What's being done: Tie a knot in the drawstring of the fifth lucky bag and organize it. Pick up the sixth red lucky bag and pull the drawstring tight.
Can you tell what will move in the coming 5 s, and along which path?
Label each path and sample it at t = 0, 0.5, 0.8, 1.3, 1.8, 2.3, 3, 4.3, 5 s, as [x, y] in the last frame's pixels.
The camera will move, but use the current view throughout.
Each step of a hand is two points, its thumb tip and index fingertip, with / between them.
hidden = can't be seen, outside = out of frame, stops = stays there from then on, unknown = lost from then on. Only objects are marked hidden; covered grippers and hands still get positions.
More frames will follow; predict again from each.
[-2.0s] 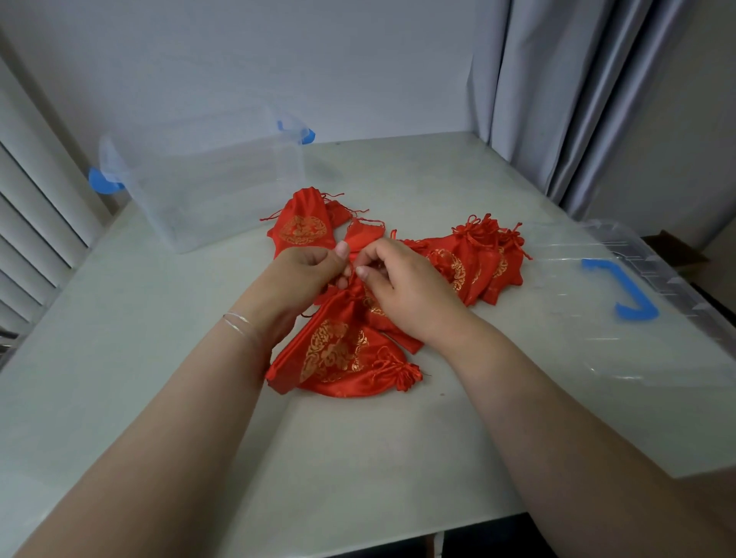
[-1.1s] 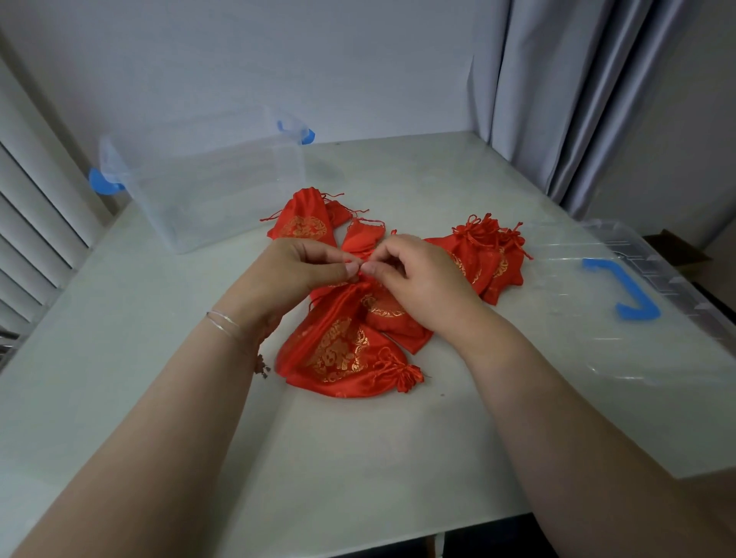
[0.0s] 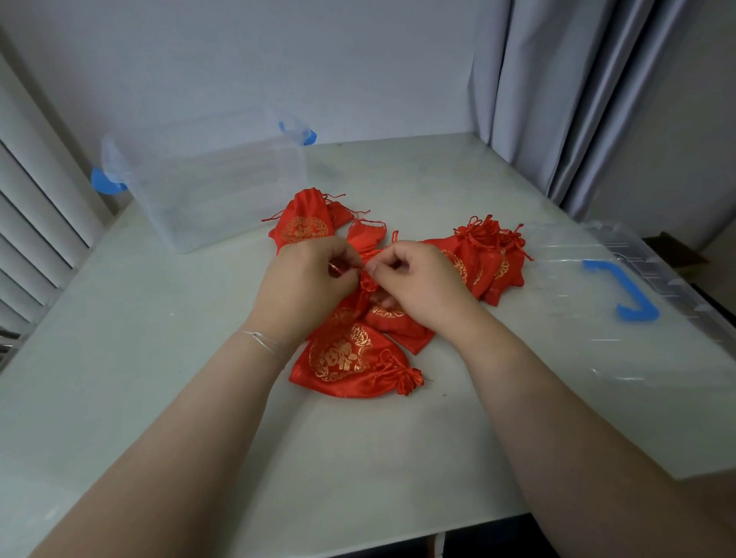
red lucky bag with gold emblem: [345, 308] [371, 301] [369, 287] [322, 283] [349, 277] [349, 283] [387, 258] [366, 236] [366, 236]
small red drawstring bag: [366, 235] [366, 235] [366, 235] [366, 235] [366, 235] [364, 240] [339, 235] [350, 280] [354, 294]
red lucky bag with round gold emblem: [304, 220] [304, 220] [304, 220] [304, 220] [304, 220] [291, 206] [294, 215] [237, 284] [237, 284]
red drawstring bag: [339, 214] [339, 214] [339, 214] [339, 214] [339, 214] [337, 211] [326, 213] [310, 246] [310, 246]
red satin bag with gold print: [351, 360] [351, 360] [351, 360] [351, 360] [390, 361] [402, 356] [434, 317] [393, 325] [393, 325]
red satin bag with gold print: [401, 324] [401, 324] [401, 324] [401, 324] [339, 316] [366, 306] [409, 271] hidden hidden
left hand: [354, 271]/[363, 265] [369, 277]/[375, 276] [364, 265]/[366, 269] [313, 229]/[327, 240] [331, 272]/[350, 264] [349, 237]/[352, 224] [334, 240]/[324, 251] [355, 268]/[355, 268] [350, 258]/[366, 258]
right hand: [370, 264]/[367, 271] [380, 281]/[380, 283] [389, 268]/[391, 268] [311, 301]/[313, 254] [337, 349]/[340, 279] [353, 326]/[367, 288] [413, 267]/[403, 263] [370, 239]/[358, 250] [381, 232]/[371, 242]

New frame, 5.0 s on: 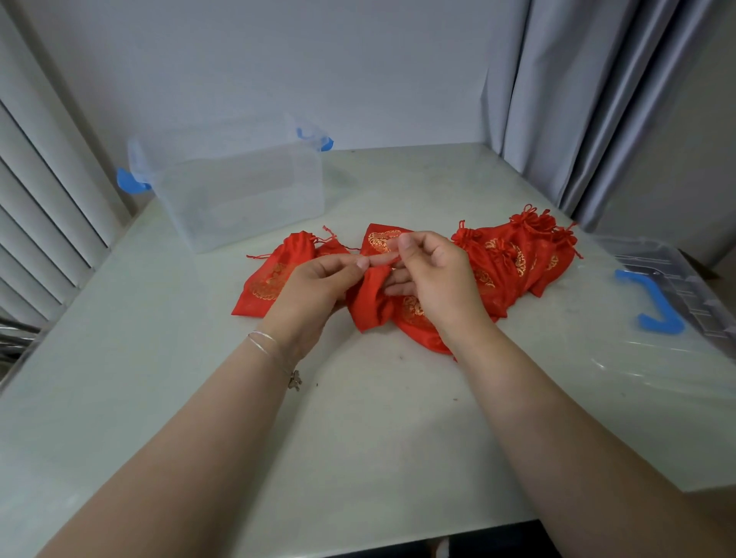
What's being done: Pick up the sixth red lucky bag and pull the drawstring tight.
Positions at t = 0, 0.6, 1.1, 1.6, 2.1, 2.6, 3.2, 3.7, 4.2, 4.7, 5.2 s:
small red drawstring bag: [370, 297] [376, 275] [398, 284] [377, 328] [375, 319] [392, 297] [361, 293] [379, 299] [373, 297] [370, 319] [377, 311]
left hand: [367, 261]/[382, 262] [310, 245]/[331, 242] [312, 237]/[337, 251] [392, 266]/[395, 266] [386, 269]/[392, 283] [388, 294]/[376, 299] [355, 263]/[358, 255] [357, 273]/[370, 260] [359, 271]/[374, 263] [364, 274]/[382, 273] [369, 269]/[386, 270]
right hand: [398, 237]/[388, 247] [453, 214]/[428, 213] [436, 210]/[418, 225] [381, 248]/[376, 259] [410, 228]/[407, 243] [413, 241]/[418, 251] [408, 238]/[407, 265] [377, 271]/[375, 275] [377, 267]/[378, 273] [385, 292]/[392, 286] [396, 269]/[394, 277]

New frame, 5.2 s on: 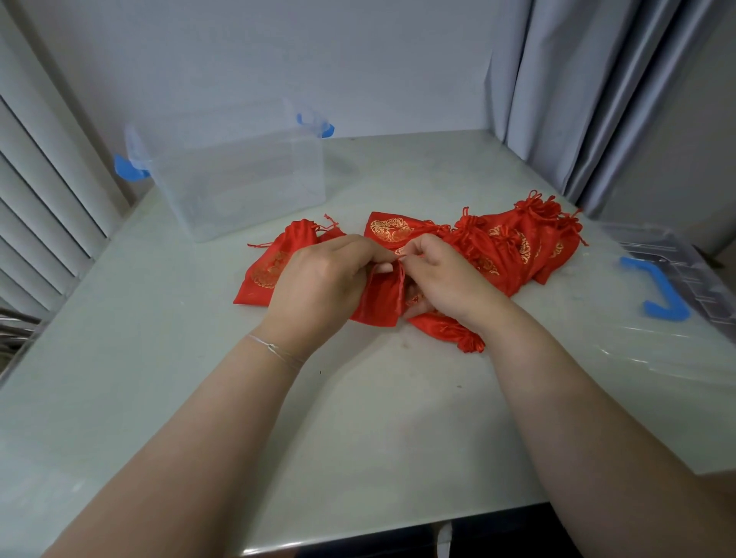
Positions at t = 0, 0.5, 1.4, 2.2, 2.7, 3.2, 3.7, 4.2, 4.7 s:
small red drawstring bag: [381, 298] [367, 291] [384, 311] [376, 290] [382, 286] [393, 298] [382, 290] [389, 307] [367, 301]
left hand: [372, 255]/[389, 256] [378, 241]/[396, 244] [383, 292]/[389, 281] [368, 258]/[372, 257] [371, 263]/[369, 255] [378, 262]/[377, 259] [365, 264]/[374, 261] [379, 263]/[392, 251] [359, 251]/[364, 251]
right hand: [399, 257]/[398, 264] [384, 255]/[390, 256] [373, 268]/[375, 261] [380, 255]/[386, 269] [383, 255]/[370, 257] [378, 252]/[382, 280] [378, 245]/[401, 283] [386, 270]/[387, 269] [382, 279]/[388, 281]

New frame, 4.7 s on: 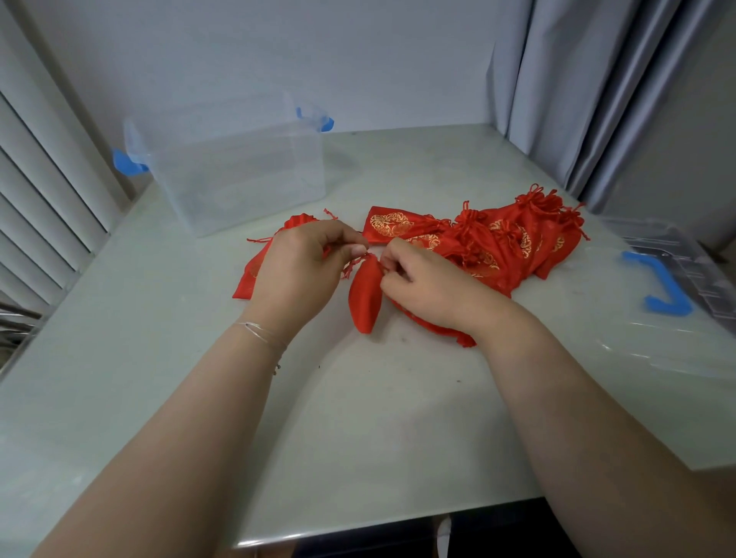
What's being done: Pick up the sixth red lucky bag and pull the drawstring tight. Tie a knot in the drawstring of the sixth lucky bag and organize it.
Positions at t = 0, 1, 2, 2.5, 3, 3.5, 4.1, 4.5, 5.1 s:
small red drawstring bag: [366, 296] [423, 274] hidden hidden hidden hidden hidden hidden hidden
red lucky bag with round gold emblem: [253, 273] [293, 266] [358, 267] [367, 261] [411, 253] [406, 268] [385, 299] [372, 318] [362, 324]
left hand: [358, 245]/[363, 245] [287, 248]/[284, 244] [327, 206]/[350, 216] [284, 197]/[328, 216] [300, 210]/[313, 239] [317, 186]/[374, 198] [394, 263]/[376, 231] [374, 262]/[380, 237] [394, 275]/[394, 258]
right hand: [381, 273]/[387, 275] [424, 226]/[447, 192] [383, 236]/[399, 268] [416, 210]/[411, 244] [478, 190]/[494, 222] [388, 228]/[398, 217] [389, 231]/[373, 238] [383, 229]/[369, 231] [394, 223]/[385, 233]

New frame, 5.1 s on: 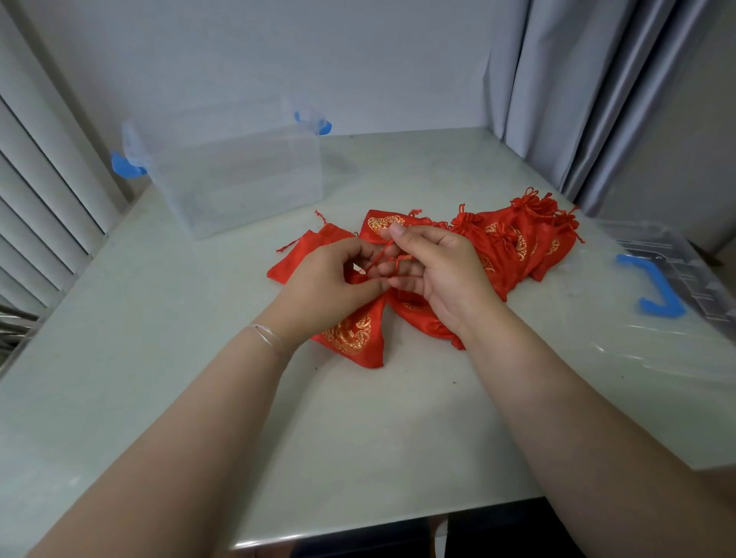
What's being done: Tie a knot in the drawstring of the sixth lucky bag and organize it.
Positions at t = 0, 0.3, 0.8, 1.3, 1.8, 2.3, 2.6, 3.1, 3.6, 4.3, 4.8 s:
red lucky bag with round gold emblem: [355, 326] [370, 325] [367, 327] [370, 323] [368, 298] [378, 305] [379, 312] [376, 311] [367, 321] [378, 306] [373, 308]
left hand: [390, 278]/[390, 261] [382, 267]/[373, 263] [387, 266]/[371, 261] [359, 263]/[355, 266] [349, 258]/[355, 243] [375, 273]/[382, 256] [364, 272]/[381, 251] [364, 257]/[378, 245] [364, 255]/[378, 255] [374, 258]/[383, 257] [379, 240]/[387, 243]
right hand: [390, 226]/[381, 236] [392, 221]/[385, 230] [402, 217]/[394, 232] [410, 214]/[408, 227] [388, 229]/[385, 243] [383, 248]/[377, 253] [385, 246]/[380, 257] [383, 242]/[379, 230] [391, 273]/[388, 263] [397, 256]/[395, 259] [387, 255]/[388, 251]

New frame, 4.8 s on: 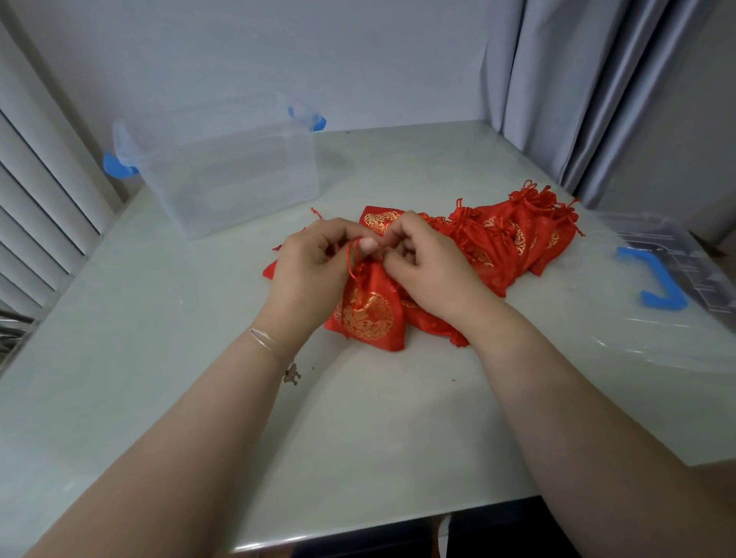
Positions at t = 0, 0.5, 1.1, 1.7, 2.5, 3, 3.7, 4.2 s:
red lucky bag with round gold emblem: [369, 306] [356, 314] [354, 321] [360, 313] [360, 313] [364, 309] [366, 310] [363, 304]
left hand: [374, 237]/[382, 240] [351, 222]/[347, 264] [366, 278]/[362, 273] [366, 257]/[369, 255] [365, 259]/[365, 255] [369, 268]/[361, 261] [362, 261]/[376, 251] [367, 250]/[374, 242]
right hand: [383, 252]/[384, 248] [368, 257]/[367, 255] [366, 255]/[360, 254] [389, 232]/[380, 221] [378, 254]/[379, 262] [383, 248]/[364, 239] [372, 253]/[376, 259] [379, 250]/[373, 244]

